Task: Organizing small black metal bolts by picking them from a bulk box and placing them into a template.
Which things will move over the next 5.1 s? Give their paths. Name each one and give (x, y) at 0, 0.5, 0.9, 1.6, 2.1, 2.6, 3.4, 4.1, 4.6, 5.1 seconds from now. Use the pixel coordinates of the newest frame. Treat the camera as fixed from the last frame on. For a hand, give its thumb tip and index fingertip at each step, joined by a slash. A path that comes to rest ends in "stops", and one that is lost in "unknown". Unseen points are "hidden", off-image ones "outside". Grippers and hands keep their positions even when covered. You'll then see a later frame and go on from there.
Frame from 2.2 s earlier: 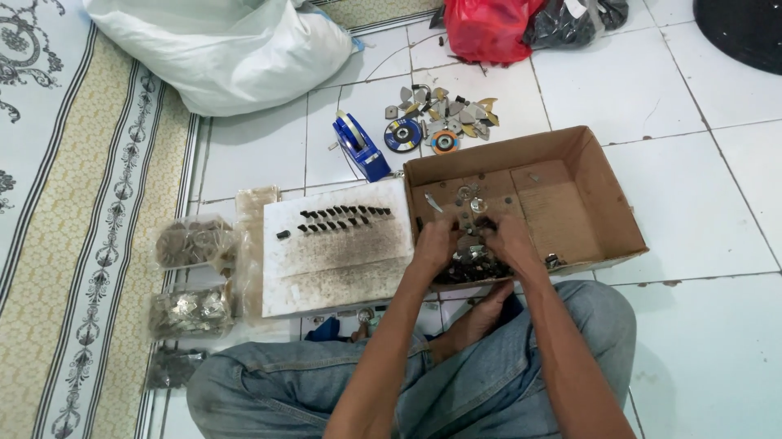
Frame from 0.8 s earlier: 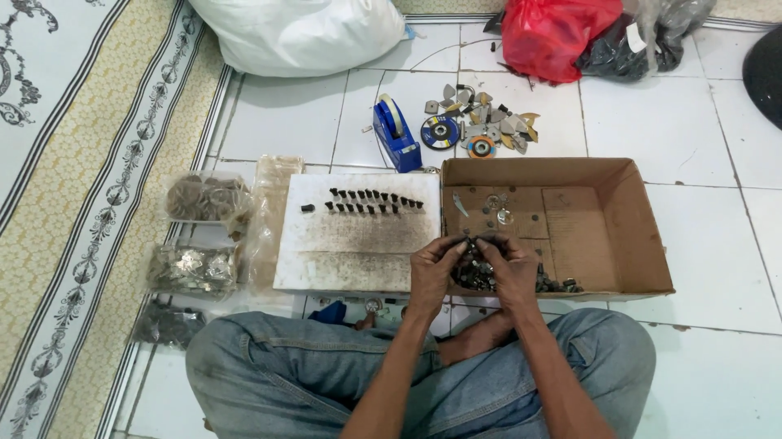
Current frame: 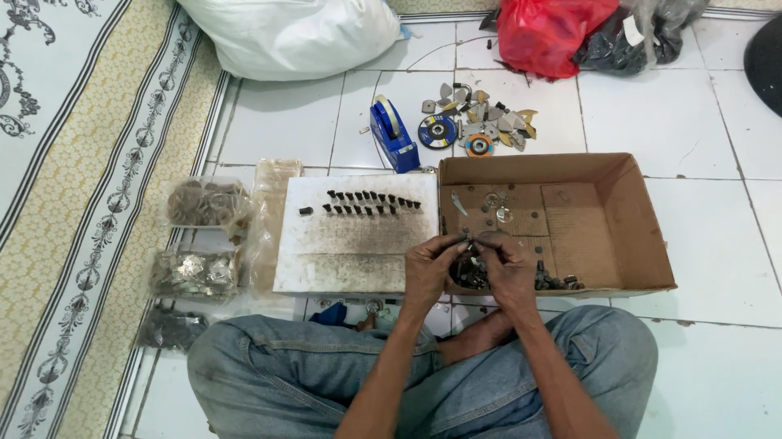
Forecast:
small black bolt: (472, 243) (473, 248) (470, 239) (480, 249) (467, 245) (471, 246) (413, 212) stops
left hand: (466, 245)/(463, 235) (466, 254)/(467, 244) (464, 246)/(464, 237) (472, 250)/(479, 243) (457, 244)/(458, 236) (469, 253)/(466, 242) (408, 245)/(401, 225) (401, 232)/(393, 216) (442, 229)/(445, 220) (476, 246)/(480, 226)
right hand: (480, 245)/(479, 242) (483, 248)/(480, 247) (479, 244)/(478, 236) (487, 247)/(484, 244) (481, 249)/(481, 238) (478, 250)/(479, 242) (415, 216)/(408, 210) (417, 217)/(410, 206) (486, 223)/(480, 215) (488, 260)/(491, 239)

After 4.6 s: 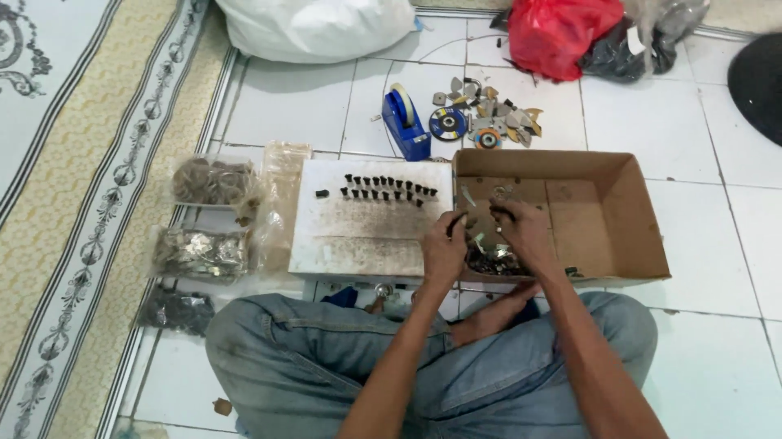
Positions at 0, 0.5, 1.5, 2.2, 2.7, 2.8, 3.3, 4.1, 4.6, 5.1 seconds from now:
left hand: (459, 218)/(461, 209) (482, 238)/(487, 219) (510, 238)/(501, 242) (477, 249)/(478, 250) (498, 233)/(499, 232) (503, 231)/(505, 228) (514, 216)/(509, 212) (506, 213)/(502, 205) (510, 214)/(506, 207) (503, 221)/(496, 214)
right hand: (495, 216)/(491, 208) (486, 255)/(489, 235) (510, 246)/(506, 239) (534, 228)/(529, 221) (536, 226)/(531, 217) (535, 225)/(531, 216) (525, 219)/(525, 210) (530, 210)/(530, 202) (519, 208)/(524, 203) (515, 220)/(511, 218)

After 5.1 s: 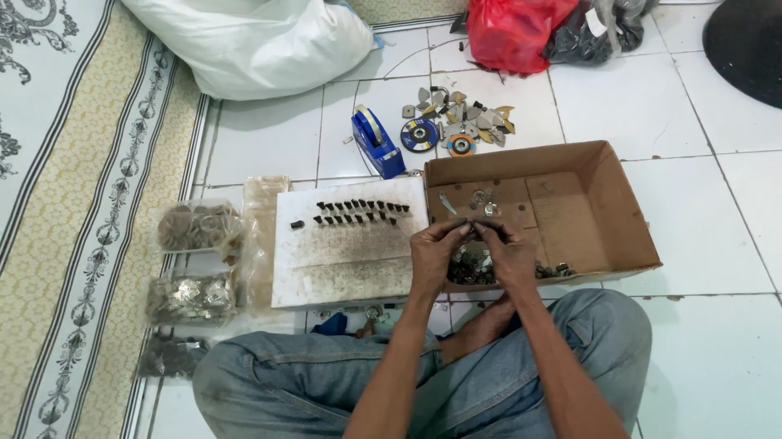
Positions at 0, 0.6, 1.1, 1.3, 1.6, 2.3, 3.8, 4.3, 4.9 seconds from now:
small black bolt: (472, 224) (456, 253) (375, 267) (340, 262) (317, 223) (325, 221) (320, 227) stops
left hand: (468, 229)/(462, 222) (451, 262)/(448, 250) (373, 273)/(375, 259) (340, 275)/(334, 256) (324, 249)/(315, 226) (319, 249)/(310, 228) (466, 236)/(472, 222) (481, 229)/(480, 219) (475, 228)/(479, 219)
right hand: (479, 227)/(476, 224) (466, 259)/(461, 257) (381, 274)/(380, 262) (350, 257)/(344, 251) (327, 221)/(320, 215) (334, 222)/(329, 211) (487, 245)/(488, 231) (483, 230)/(485, 227) (519, 229)/(525, 230)

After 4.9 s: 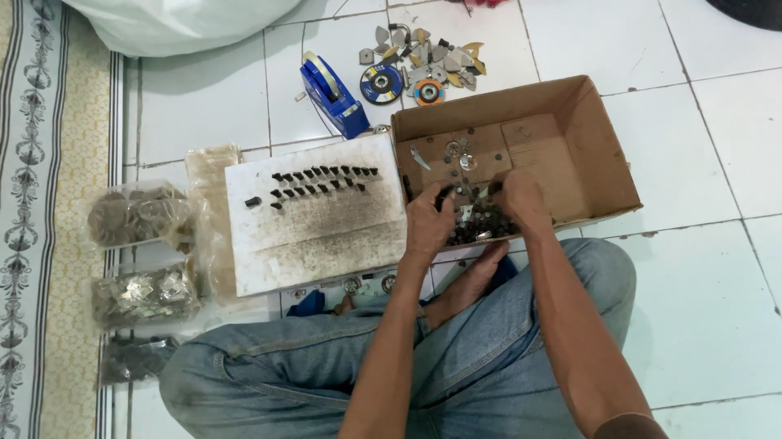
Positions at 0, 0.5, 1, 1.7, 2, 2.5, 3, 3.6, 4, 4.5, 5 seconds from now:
small black bolt: hidden hidden hidden hidden hidden hidden (461, 192) (466, 181) (460, 184) (444, 182) (447, 180)
left hand: (450, 193)/(454, 183) (456, 197)/(452, 182) (456, 201)/(446, 182) (457, 200)/(450, 185) (455, 199)/(452, 190) (455, 202)/(454, 200) (452, 203)/(455, 195) (447, 186)/(443, 181) (436, 183)/(434, 182) stops
right hand: (494, 188)/(499, 189) (482, 195)/(488, 205) (475, 198)/(474, 184) (477, 215)/(475, 202) (499, 195)/(506, 199) (487, 200)/(487, 193) (476, 188)/(469, 178) (474, 178)/(475, 169) (461, 185)/(463, 175) (452, 181)/(452, 176) (452, 182)/(454, 177)

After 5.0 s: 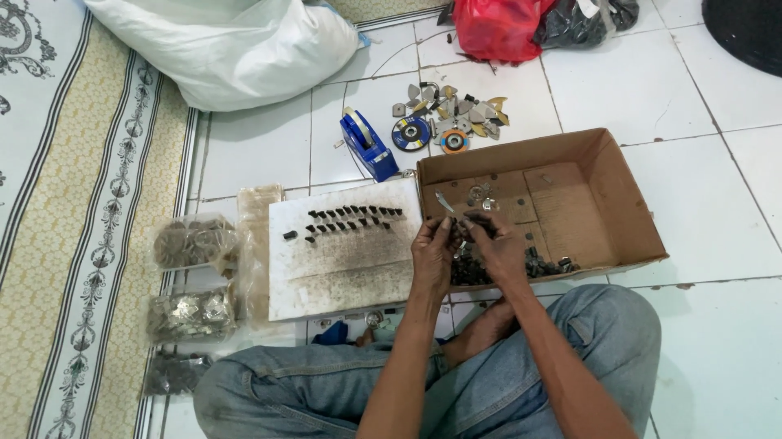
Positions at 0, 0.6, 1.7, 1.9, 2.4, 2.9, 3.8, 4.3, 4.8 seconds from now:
small black bolt: (462, 219) (458, 219) (442, 246) (435, 262) (412, 285) (370, 282) (323, 234) (318, 237) (311, 237)
left hand: (448, 219)/(446, 221) (448, 222)/(447, 222) (435, 248)/(437, 242) (430, 261)/(430, 255) (409, 275)/(412, 270) (369, 285)/(371, 274) (302, 254)/(306, 239) (306, 258)/(307, 245) (388, 251)/(386, 237)
right hand: (467, 222)/(468, 217) (467, 220)/(467, 213) (447, 248)/(446, 243) (443, 263)/(440, 256) (412, 283)/(410, 279) (383, 285)/(378, 271) (330, 237)/(323, 226) (326, 242)/(320, 227) (405, 240)/(392, 228)

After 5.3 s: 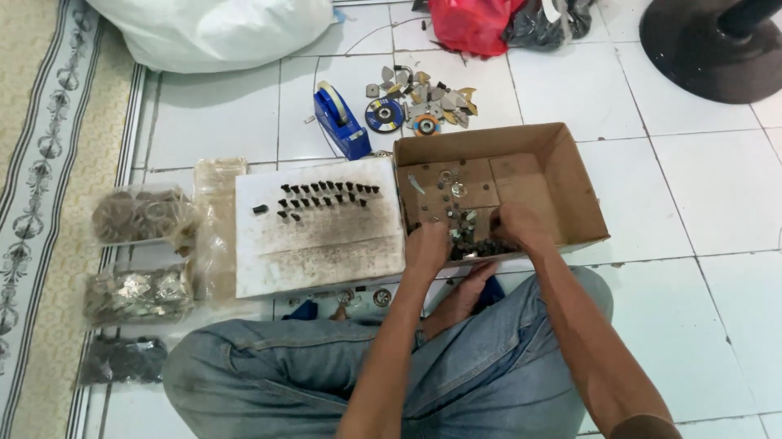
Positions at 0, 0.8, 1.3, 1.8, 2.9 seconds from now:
left hand: (441, 236)/(440, 239) (442, 239)/(439, 242) (443, 238)/(440, 243) (444, 232)/(444, 241) (445, 207)/(444, 200)
right hand: (496, 226)/(497, 219) (494, 229)/(495, 229) (505, 226)/(510, 221) (480, 222)/(479, 217) (460, 202)/(463, 194)

